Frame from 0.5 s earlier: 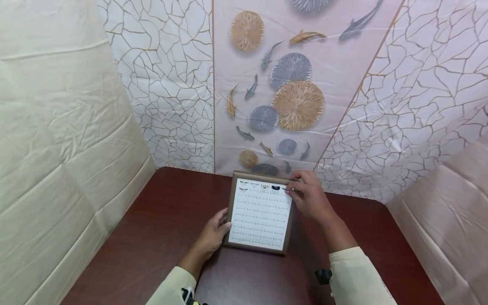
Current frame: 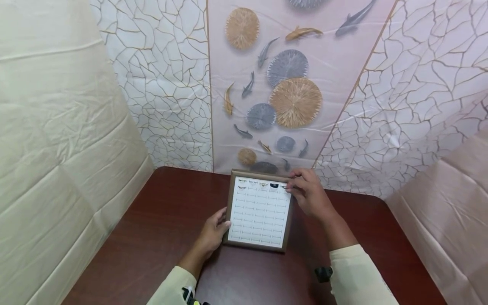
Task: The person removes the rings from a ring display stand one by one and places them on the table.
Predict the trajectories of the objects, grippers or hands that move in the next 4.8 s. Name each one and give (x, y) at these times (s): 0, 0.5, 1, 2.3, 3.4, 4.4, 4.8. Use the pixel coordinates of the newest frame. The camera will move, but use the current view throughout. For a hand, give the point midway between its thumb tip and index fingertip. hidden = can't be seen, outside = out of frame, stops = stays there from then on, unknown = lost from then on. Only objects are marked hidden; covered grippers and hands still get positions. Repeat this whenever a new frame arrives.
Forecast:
thin metal ring: (284, 186) (291, 190) (307, 197) (329, 243) stops
right hand: (292, 189) (298, 192) (313, 200) (330, 240) (329, 239) (292, 190) (281, 186)

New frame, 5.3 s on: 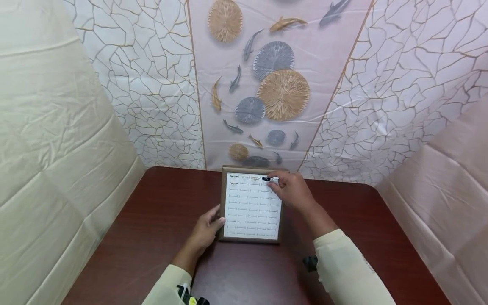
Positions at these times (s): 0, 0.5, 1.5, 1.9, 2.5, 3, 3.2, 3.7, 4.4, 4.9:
wide black ring: (266, 179) (265, 179) (267, 180) (271, 181) (289, 184) (306, 193) (309, 199) (314, 211) (313, 223) (310, 231)
right hand: (272, 181) (272, 182) (273, 184) (275, 186) (293, 189) (310, 200) (315, 204) (319, 216) (319, 227) (316, 235)

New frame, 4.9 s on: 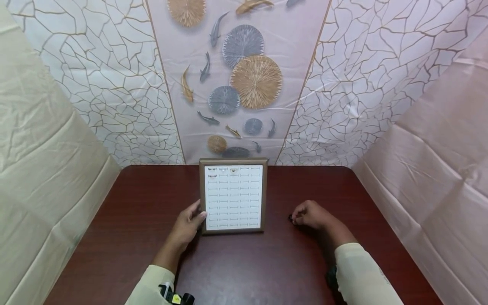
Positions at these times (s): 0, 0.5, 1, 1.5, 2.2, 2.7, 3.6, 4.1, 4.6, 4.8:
gold ring: (233, 170) (233, 170) (233, 170) (233, 170) (233, 170) (233, 170) (234, 171) (234, 170) (243, 171) (251, 173)
right hand: (297, 221) (297, 222) (294, 213) (279, 195) (258, 180) (248, 172) (238, 172) (240, 174) (249, 174) (256, 174)

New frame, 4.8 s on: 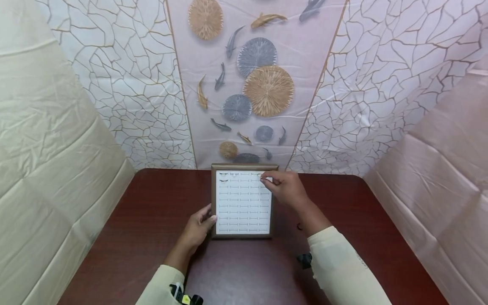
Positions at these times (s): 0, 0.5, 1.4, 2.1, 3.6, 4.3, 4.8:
gold ring: (261, 178) (273, 185) (295, 203) (309, 219) (311, 236) stops
right hand: (266, 179) (278, 187) (300, 207) (313, 223) (315, 240) (295, 204) (268, 186)

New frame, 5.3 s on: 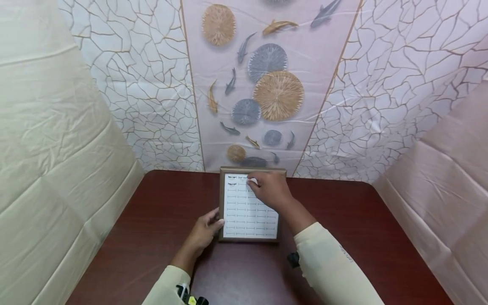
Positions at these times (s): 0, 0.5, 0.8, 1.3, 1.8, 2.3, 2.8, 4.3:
thin silver ring: (242, 178) (242, 178) (242, 178) (242, 178) (251, 183) (268, 190) (281, 197) (311, 239)
right hand: (253, 180) (248, 179) (247, 178) (247, 180) (256, 184) (274, 191) (286, 196) (314, 238)

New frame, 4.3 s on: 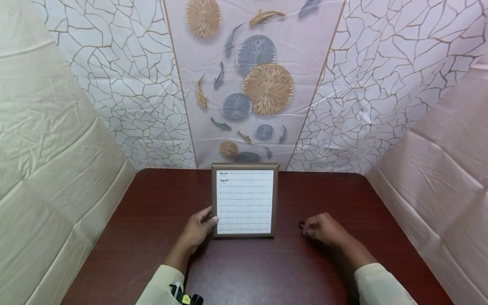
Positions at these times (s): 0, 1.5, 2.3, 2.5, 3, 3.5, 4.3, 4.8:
right hand: (308, 232) (299, 219) (262, 192) (252, 185) (234, 177) (228, 174) (230, 177) (236, 181)

